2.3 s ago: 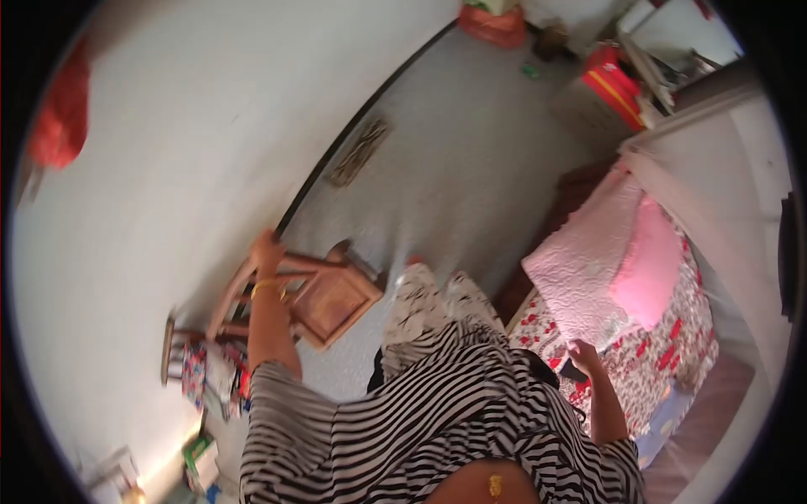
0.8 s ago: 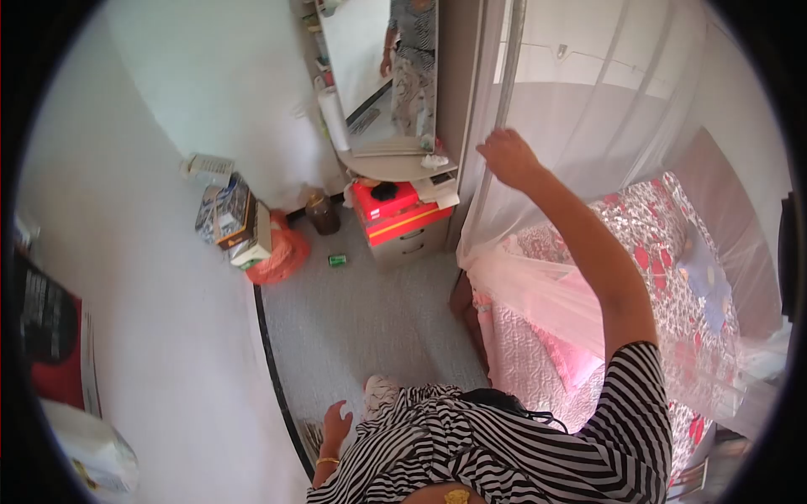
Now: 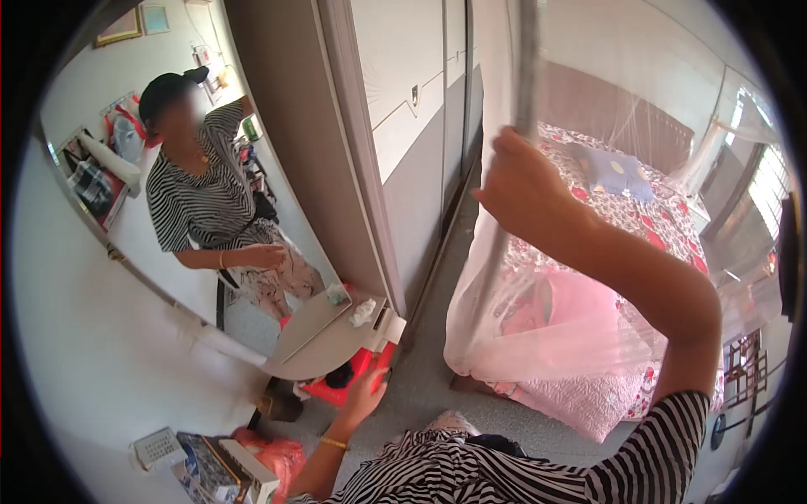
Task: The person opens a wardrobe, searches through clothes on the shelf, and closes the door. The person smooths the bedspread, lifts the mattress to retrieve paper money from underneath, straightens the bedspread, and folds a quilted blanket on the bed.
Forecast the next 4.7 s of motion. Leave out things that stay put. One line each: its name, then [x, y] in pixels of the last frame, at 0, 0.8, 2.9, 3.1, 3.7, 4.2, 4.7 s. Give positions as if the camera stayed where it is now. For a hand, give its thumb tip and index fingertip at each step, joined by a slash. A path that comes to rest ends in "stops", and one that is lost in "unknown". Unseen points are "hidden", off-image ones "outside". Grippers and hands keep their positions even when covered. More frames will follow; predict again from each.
sheer pink mosquito net: [567, 189] [565, 184] [588, 135] [580, 134] [564, 138] [564, 152] [558, 125]
left hand: [386, 385]/[386, 370] [536, 103]/[515, 88] [618, 163]/[636, 134] [621, 157]/[636, 131] [558, 112]/[573, 110] [526, 138]/[533, 149] [485, 109]/[484, 108]
right hand: [490, 203]/[518, 202] [535, 221]/[560, 198] [545, 182]/[555, 196] [536, 202]/[541, 201] [561, 140]/[562, 129] [569, 140]/[573, 127] [576, 137]/[581, 128]

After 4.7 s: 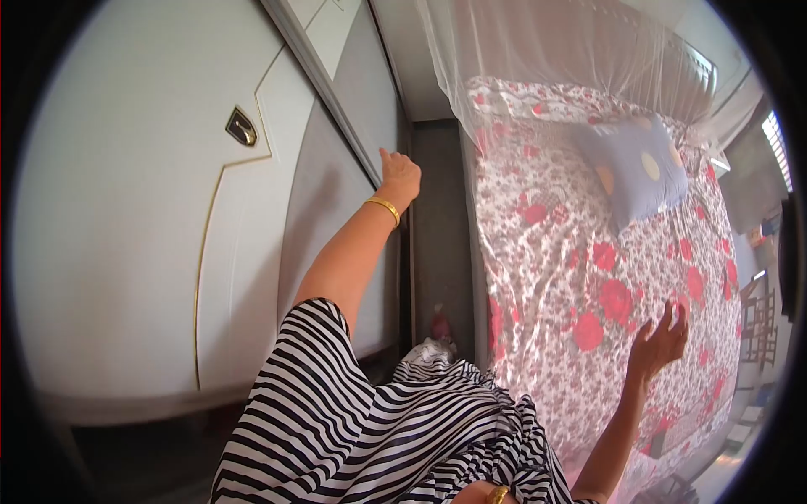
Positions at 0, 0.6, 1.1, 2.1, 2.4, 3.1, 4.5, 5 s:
white sliding wardrobe door: [353, 57] [353, 57] outside outside [271, 6] [257, 42] hidden hidden
sheer pink mosquito net: [605, 214] [505, 46] [537, 25] stops
left hand: [409, 186]/[404, 177] [352, 180]/[349, 173] [288, 244]/[295, 237] [300, 317]/[300, 310] [318, 156]/[287, 154] [279, 84]/[254, 88] unknown
right hand: [656, 323]/[672, 301] [432, 88]/[426, 75] [323, 64]/[319, 52] [314, 86]/[306, 70] [325, 19]/[322, 16] outside unknown

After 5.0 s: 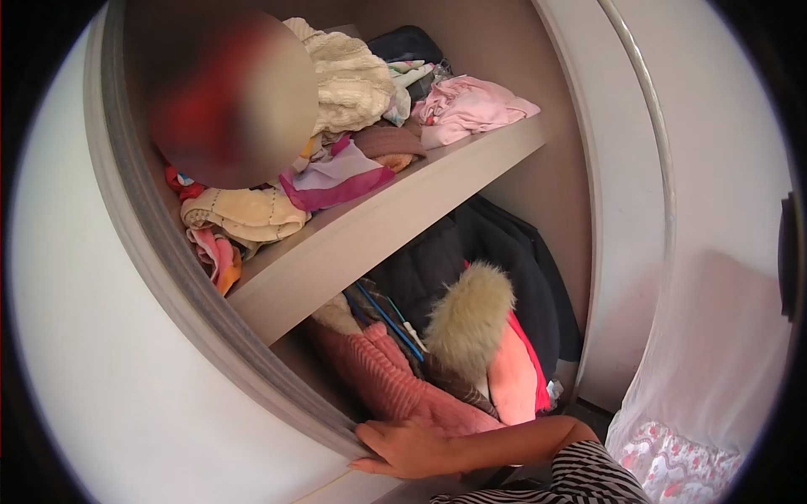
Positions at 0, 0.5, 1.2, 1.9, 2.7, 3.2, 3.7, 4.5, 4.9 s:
cream knitted brimmed hat: [338, 82] [338, 82] [295, 94] [291, 119] [251, 204] [250, 206] [245, 207] hidden hidden
lilac and white garment: hidden hidden hidden [397, 91] [292, 115] [290, 120] [298, 120] hidden hidden
dark navy handbag: [406, 47] [406, 47] [406, 47] [406, 47] [406, 47] [406, 47] [406, 47] [390, 50] [382, 52]

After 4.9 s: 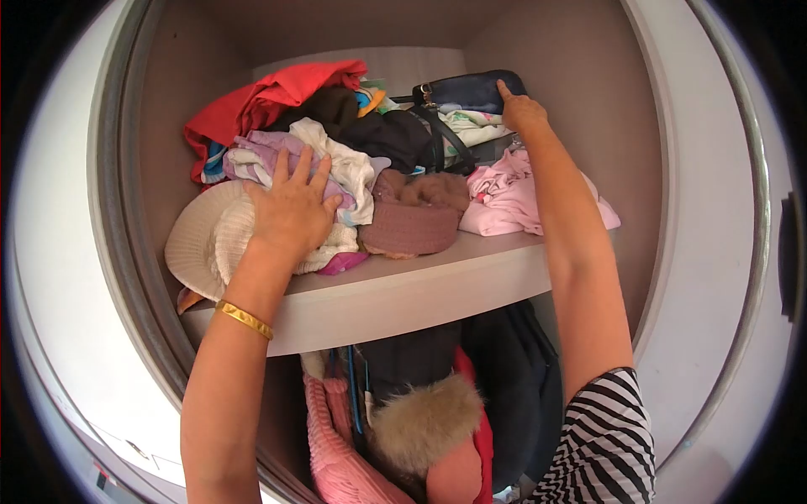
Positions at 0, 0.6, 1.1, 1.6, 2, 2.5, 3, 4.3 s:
cream knitted brimmed hat: hidden [229, 239] [224, 235] [221, 237] [230, 224] [269, 228] [282, 244] [265, 245]
lilac and white garment: hidden [301, 162] [298, 159] [292, 160] [280, 149] [273, 151] [295, 161] [290, 164]
dark navy handbag: [467, 92] [482, 99] [493, 95] [493, 99] [487, 108] [479, 106] stops
crumpled pink garment: [517, 186] [517, 186] [517, 186] [517, 186] [517, 186] [517, 186] [527, 194] [551, 106]
right hand: [513, 113]/[500, 82] [433, 99]/[424, 85] [457, 73]/[455, 59] [456, 76]/[452, 62] [458, 90]/[452, 75] [403, 188]/[389, 153] [530, 236]/[509, 190] [586, 78]/[586, 68]

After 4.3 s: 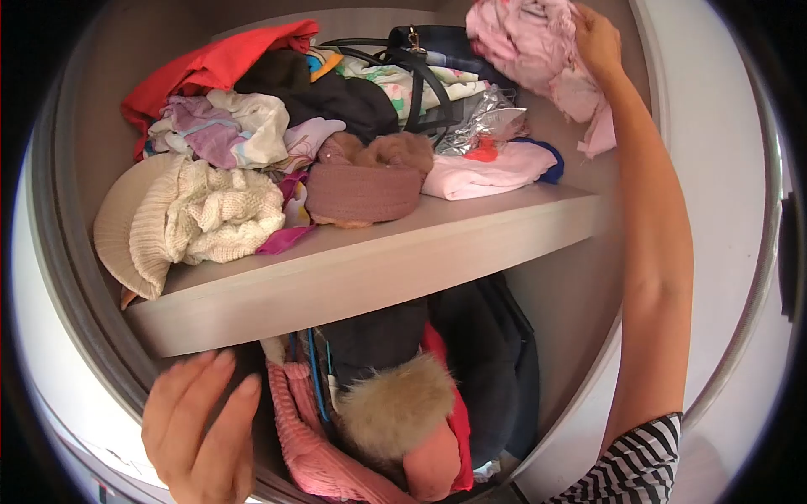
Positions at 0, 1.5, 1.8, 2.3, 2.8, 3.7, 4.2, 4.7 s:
white sliding wardrobe door: [53, 334] [53, 334] [53, 334] [53, 334] [53, 334] [144, 423] [145, 430] [147, 439]
crumpled pink garment: [536, 53] [555, 89] [542, 77] [484, 128] [409, 160] hidden hidden hidden
folded pale pink garment: [485, 173] [465, 142] [479, 155] [453, 184] [453, 184] hidden hidden hidden
left hand: [241, 417]/[250, 380] [420, 90]/[439, 87] [437, 126]/[461, 123] [420, 371]/[439, 324] outside unknown
right hand: [575, 18]/[574, 8] [586, 58]/[586, 50] [585, 63]/[586, 52] [499, 169]/[487, 148] [357, 425]/[337, 408] [301, 484]/[331, 470] unknown

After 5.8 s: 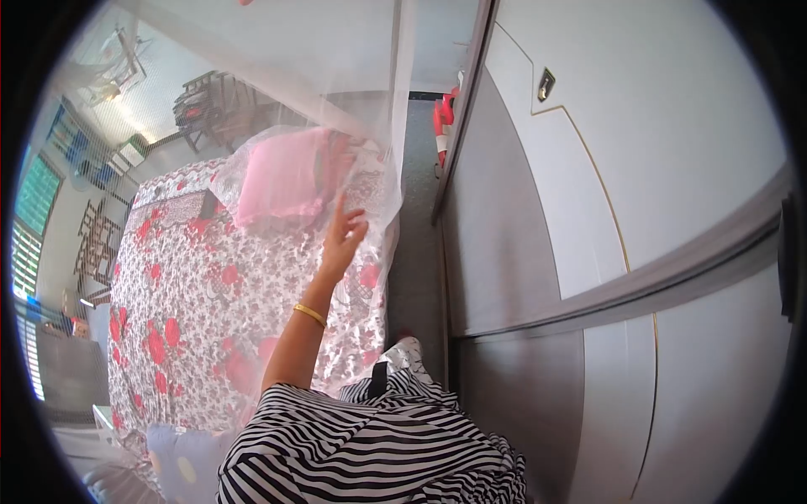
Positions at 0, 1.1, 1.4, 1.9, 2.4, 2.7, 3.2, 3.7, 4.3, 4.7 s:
sheer pink mosquito net: [290, 176] [280, 68] [292, 65] [317, 25] [314, 29] [307, 23] [279, 30] [292, 49] [301, 39] [299, 47]
left hand: [362, 226]/[342, 194] [262, 191]/[236, 185] [265, 184]/[236, 179] [267, 148]/[244, 157] [301, 98]/[288, 89] [323, 61]/[312, 51] [329, 61]/[323, 53] [343, 62]/[335, 56] [369, 64]/[361, 60] [385, 78]/[378, 78]
right hand: [506, 463]/[508, 452] [391, 151]/[390, 147] [380, 40]/[395, 24] outside outside outside outside outside outside [345, 52]/[331, 56]

